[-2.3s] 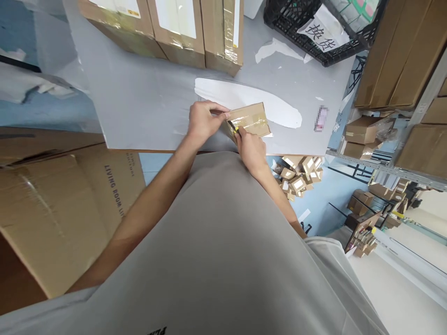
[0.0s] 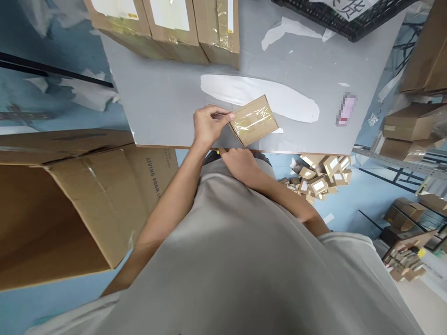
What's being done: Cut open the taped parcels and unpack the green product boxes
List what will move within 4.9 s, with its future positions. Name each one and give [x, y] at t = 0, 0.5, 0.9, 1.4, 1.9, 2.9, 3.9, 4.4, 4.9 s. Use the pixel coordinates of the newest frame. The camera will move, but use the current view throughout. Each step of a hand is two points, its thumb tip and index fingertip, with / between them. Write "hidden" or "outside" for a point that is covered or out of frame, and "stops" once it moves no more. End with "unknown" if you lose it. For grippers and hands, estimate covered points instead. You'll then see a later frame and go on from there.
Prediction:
small cardboard parcel: [254, 121] [252, 121] [252, 118] [251, 119] [251, 120] [250, 121] [218, 118] [223, 115] [223, 115]
yellow and black utility knife: [267, 133] [279, 130] [278, 130] [275, 127] [273, 126] [270, 145] hidden [219, 119] [215, 118]
left hand: [235, 116]/[231, 116] [238, 111]/[237, 105] [270, 140]/[273, 125] [268, 140]/[274, 123] [268, 141]/[272, 125] [265, 142]/[269, 124] [195, 126]/[192, 113] [202, 122]/[200, 107] [204, 123]/[204, 111]

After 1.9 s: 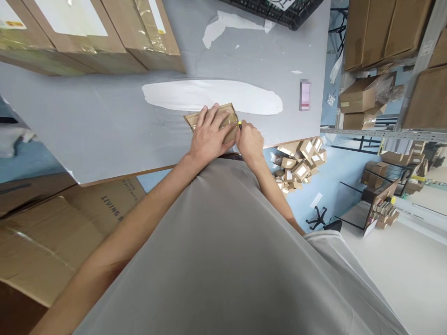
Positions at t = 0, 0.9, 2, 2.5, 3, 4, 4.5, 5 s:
small cardboard parcel: [214, 123] [213, 124] [176, 129] [181, 124] [181, 125] [175, 126] [152, 125] [198, 115]
yellow and black utility knife: [240, 124] [248, 142] hidden [124, 134] [114, 134] [240, 117] [204, 125] [221, 100]
left hand: [239, 140]/[238, 123] [236, 142]/[235, 123] [150, 144]/[141, 130] [158, 138]/[150, 121] [160, 137]/[157, 124] [145, 133]/[133, 121] unknown
right hand: [239, 129]/[238, 127] [247, 150]/[242, 152] unknown

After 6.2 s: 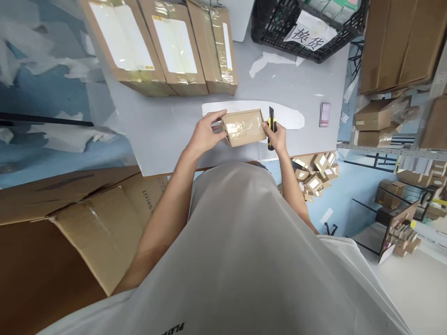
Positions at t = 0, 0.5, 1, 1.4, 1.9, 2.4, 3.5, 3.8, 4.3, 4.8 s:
small cardboard parcel: [244, 128] [247, 127] [246, 129] [244, 128] [244, 127] [244, 127] [217, 133] [217, 134] [218, 132] [226, 134]
yellow and black utility knife: [272, 126] [267, 124] [264, 125] [263, 125] [279, 128] [281, 134] stops
left hand: [231, 131]/[228, 113] [230, 131]/[229, 117] [229, 128]/[224, 119] [227, 129]/[222, 119] [223, 128]/[219, 118] [221, 128]/[217, 119] [193, 133]/[194, 130] [192, 136]/[195, 137] [218, 154]/[212, 140] [217, 153]/[213, 141]
right hand: [260, 120]/[262, 124] [260, 130]/[259, 127] unknown

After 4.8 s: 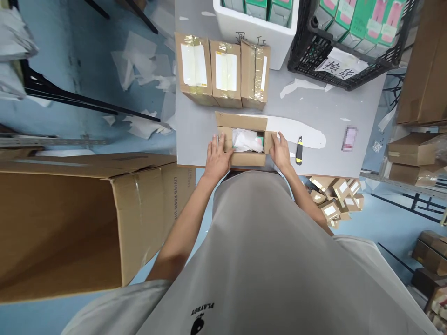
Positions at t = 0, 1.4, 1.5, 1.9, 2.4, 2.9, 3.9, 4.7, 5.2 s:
clear plastic air cushion: [247, 140] [243, 141] [242, 142] [243, 138] [297, 130] [294, 137] [274, 141] stops
green and pink product box: hidden [260, 141] [260, 141] [260, 141] [260, 141] [260, 141] [238, 143] [207, 134] [187, 155]
left hand: [236, 158]/[235, 146] [241, 146]/[238, 136] [237, 146]/[237, 137] [238, 144]/[240, 137] [281, 137]/[286, 128] [277, 145]/[281, 136] [230, 146]/[238, 139] [210, 140]/[209, 107] [195, 142]/[204, 117]
right hand: [271, 147]/[270, 134] [249, 146]/[247, 139] [247, 146]/[245, 140] [245, 144]/[239, 138] [286, 135]/[286, 128] [286, 142]/[289, 134] [259, 144]/[255, 141] [261, 144]/[253, 131] [235, 142]/[247, 113]

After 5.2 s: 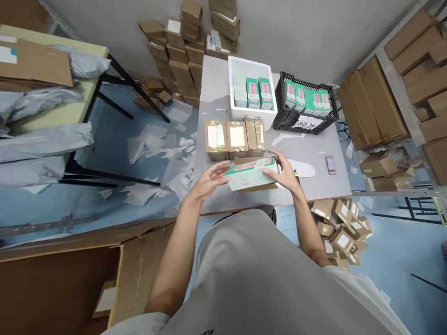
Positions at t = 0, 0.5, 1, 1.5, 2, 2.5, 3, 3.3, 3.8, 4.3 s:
green and pink product box: [251, 173] [260, 175] [256, 168] [243, 167] [241, 172] [239, 173] [241, 176] [242, 171] [245, 175] [242, 173]
left hand: [231, 179]/[230, 164] [237, 183]/[241, 180] [231, 170]/[228, 163] [231, 146]/[229, 143] [238, 151]/[231, 153] [240, 153]/[229, 148] [239, 161]/[233, 149] [242, 159]/[230, 144] [238, 156]/[239, 153] [241, 157]/[231, 147]
right hand: [263, 170]/[265, 153] [264, 170]/[263, 157] [268, 168]/[273, 157] [252, 179]/[254, 171] [248, 181]/[240, 191] [240, 191]/[252, 176] [246, 193]/[246, 180] [241, 193]/[255, 173] [256, 183]/[253, 187] [249, 191]/[256, 177]

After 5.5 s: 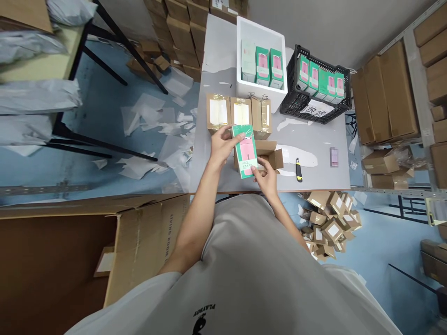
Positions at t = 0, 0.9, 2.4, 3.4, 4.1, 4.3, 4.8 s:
green and pink product box: [245, 151] [246, 155] [253, 151] [266, 142] [284, 82] [299, 69] [306, 67]
left hand: [246, 135]/[235, 127] [241, 135]/[240, 136] [240, 129]/[239, 133] [258, 157]/[252, 153] [278, 95]/[270, 96] [296, 81]/[288, 84] [276, 111]/[273, 113]
right hand: [249, 167]/[254, 158] [254, 167]/[253, 169] [253, 169]/[259, 158] [266, 156]/[268, 153] [282, 100]/[285, 97] [300, 82]/[299, 84] [303, 111]/[301, 112]

